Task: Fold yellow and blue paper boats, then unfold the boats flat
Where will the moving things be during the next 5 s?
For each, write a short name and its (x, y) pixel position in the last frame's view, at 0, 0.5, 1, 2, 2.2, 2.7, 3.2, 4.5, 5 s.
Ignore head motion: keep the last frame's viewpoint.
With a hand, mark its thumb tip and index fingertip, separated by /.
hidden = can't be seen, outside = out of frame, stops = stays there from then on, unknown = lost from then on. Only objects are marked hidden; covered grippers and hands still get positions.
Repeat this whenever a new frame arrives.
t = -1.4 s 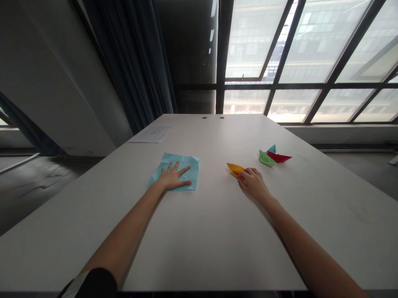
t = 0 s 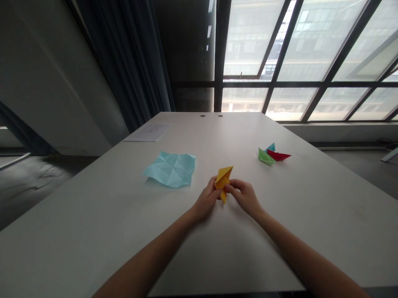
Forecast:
yellow origami paper boat: (223, 180) (221, 184) (217, 176) (223, 196) (224, 195) (222, 191) (221, 191) (220, 195) (224, 192)
left hand: (222, 189)/(224, 179) (218, 187)/(222, 182) (208, 178)/(210, 180) (218, 185)/(217, 182) (219, 185)/(218, 181) (219, 186)/(217, 178) (214, 192)/(216, 180) (217, 189)/(218, 183) (220, 185)/(219, 181)
right hand: (225, 185)/(223, 185) (226, 185)/(225, 185) (236, 177)/(236, 180) (230, 186)/(228, 180) (232, 186)/(226, 185) (229, 187)/(225, 188) (226, 185)/(226, 188) (228, 189)/(226, 190) (230, 183)/(231, 186)

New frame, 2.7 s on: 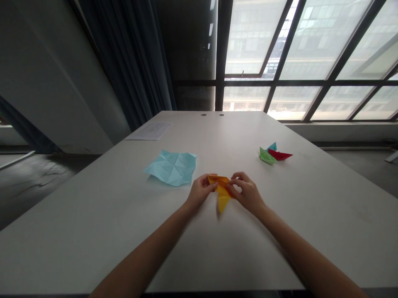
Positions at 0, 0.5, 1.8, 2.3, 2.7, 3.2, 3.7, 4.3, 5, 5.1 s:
yellow origami paper boat: (223, 190) (221, 189) (221, 194) (224, 190) (225, 191) (222, 189) (220, 185) (220, 182) (225, 177) (224, 178)
left hand: (220, 184)/(218, 176) (215, 190)/(217, 179) (217, 187)/(218, 182) (221, 184)/(219, 180) (223, 194)/(222, 180) (219, 193)/(221, 178) (220, 189)/(215, 176) (211, 182)/(211, 176) (212, 177)/(212, 180) (211, 177)/(212, 181)
right hand: (229, 186)/(226, 186) (227, 183)/(227, 186) (228, 188)/(227, 189) (231, 182)/(231, 185) (232, 180)/(232, 182) (229, 183)/(227, 178) (224, 190)/(227, 170) (231, 187)/(227, 173) (238, 176)/(236, 169) (238, 177)/(236, 169)

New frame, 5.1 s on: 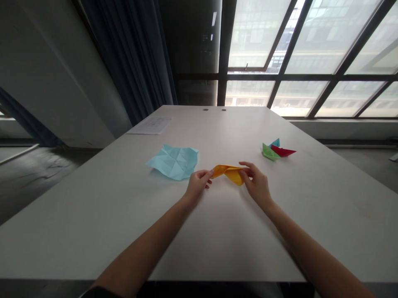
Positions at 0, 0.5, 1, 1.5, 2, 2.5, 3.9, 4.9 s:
yellow origami paper boat: (228, 172) (226, 176) (224, 164) (225, 167) (229, 167) (226, 168) (239, 188) (233, 182)
left hand: (214, 171)/(215, 176) (216, 182)/(217, 173) (208, 169)/(206, 168) (212, 170)/(212, 173) (208, 166)/(206, 168) (197, 165)/(197, 165) (222, 180)/(217, 181) (213, 174)/(211, 174)
right hand: (242, 171)/(240, 164) (244, 171)/(239, 167) (242, 175)/(237, 172) (242, 173)/(239, 170) (244, 172)/(243, 167) (248, 171)/(246, 168) (244, 170)/(240, 168) (254, 162)/(251, 164)

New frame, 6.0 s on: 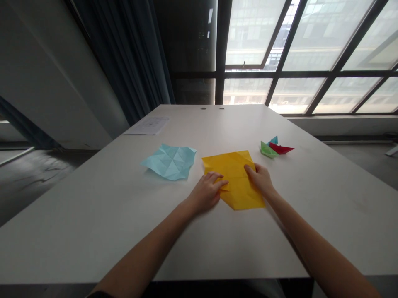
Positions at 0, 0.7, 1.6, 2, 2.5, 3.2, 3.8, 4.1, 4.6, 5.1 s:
yellow origami paper boat: (234, 179) (232, 184) (226, 189) (226, 187) (220, 176) (168, 160) (173, 159) (174, 160) (175, 160) (165, 157)
left hand: (219, 190)/(228, 185) (223, 200)/(221, 202) (226, 195)/(219, 173) (219, 183)/(213, 172) (199, 165)/(208, 163) (157, 159)/(156, 152) (171, 162)/(174, 158) (184, 168)/(183, 158) (184, 171)/(185, 160) (173, 166)/(173, 156)
right hand: (246, 166)/(246, 172) (245, 171)/(249, 168) (228, 184)/(230, 169) (229, 183)/(238, 167) (232, 173)/(231, 163) (186, 162)/(183, 156) (188, 163)/(190, 161) (194, 164)/(190, 159) (193, 166)/(198, 153) (266, 151)/(265, 146)

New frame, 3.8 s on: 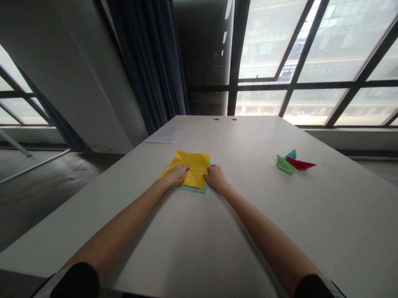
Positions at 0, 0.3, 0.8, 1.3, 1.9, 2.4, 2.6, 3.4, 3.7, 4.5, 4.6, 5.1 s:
yellow origami paper boat: (191, 170) (193, 170) (193, 171) (183, 167) stops
green origami paper boat: (285, 166) (285, 166) (285, 166) (283, 162) (251, 167) (239, 186) (239, 191) (237, 190) (242, 188) (243, 188) (242, 188) (232, 177)
left hand: (189, 172)/(191, 168) (201, 179)/(200, 169) (201, 182)/(201, 171) (191, 177)/(190, 167) (216, 169)/(214, 169) (243, 189)/(240, 180) (241, 192)/(240, 184) (236, 185)/(238, 187) (238, 189)/(241, 185) (241, 186)/(234, 185) (239, 185)/(234, 185) (224, 176)/(223, 178)
right hand: (205, 174)/(207, 172) (210, 175)/(206, 171) (209, 178)/(214, 165) (286, 167)/(284, 162) (255, 175)/(253, 172) (244, 192)/(239, 187) (241, 193)/(241, 187) (253, 184)/(255, 187) (261, 177)/(265, 178) (246, 192)/(247, 191) (247, 191)/(248, 192) (248, 201)/(244, 201)

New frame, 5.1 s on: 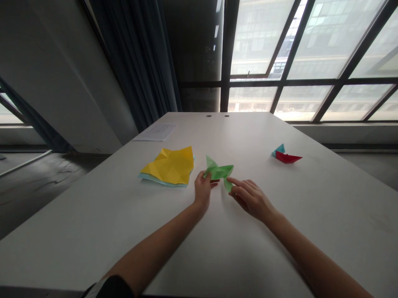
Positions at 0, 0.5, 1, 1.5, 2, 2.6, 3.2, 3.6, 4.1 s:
green origami paper boat: (220, 172) (224, 170) (234, 178) (232, 192) (229, 186) (230, 189) (230, 189) (229, 189) (226, 173)
left hand: (212, 171)/(211, 174) (208, 170)/(208, 171) (220, 176)/(223, 176) (230, 188)/(227, 177) (218, 174)/(221, 176) (222, 177)/(226, 183) (225, 180)/(222, 180) (223, 178)/(221, 181) (216, 173)/(212, 173)
right hand: (234, 195)/(231, 195) (239, 185)/(237, 177) (244, 179)/(243, 176) (238, 185)/(237, 184) (239, 183)/(236, 184) (236, 185)/(235, 185) (236, 188)/(232, 181) (237, 186)/(236, 187) (241, 176)/(243, 178)

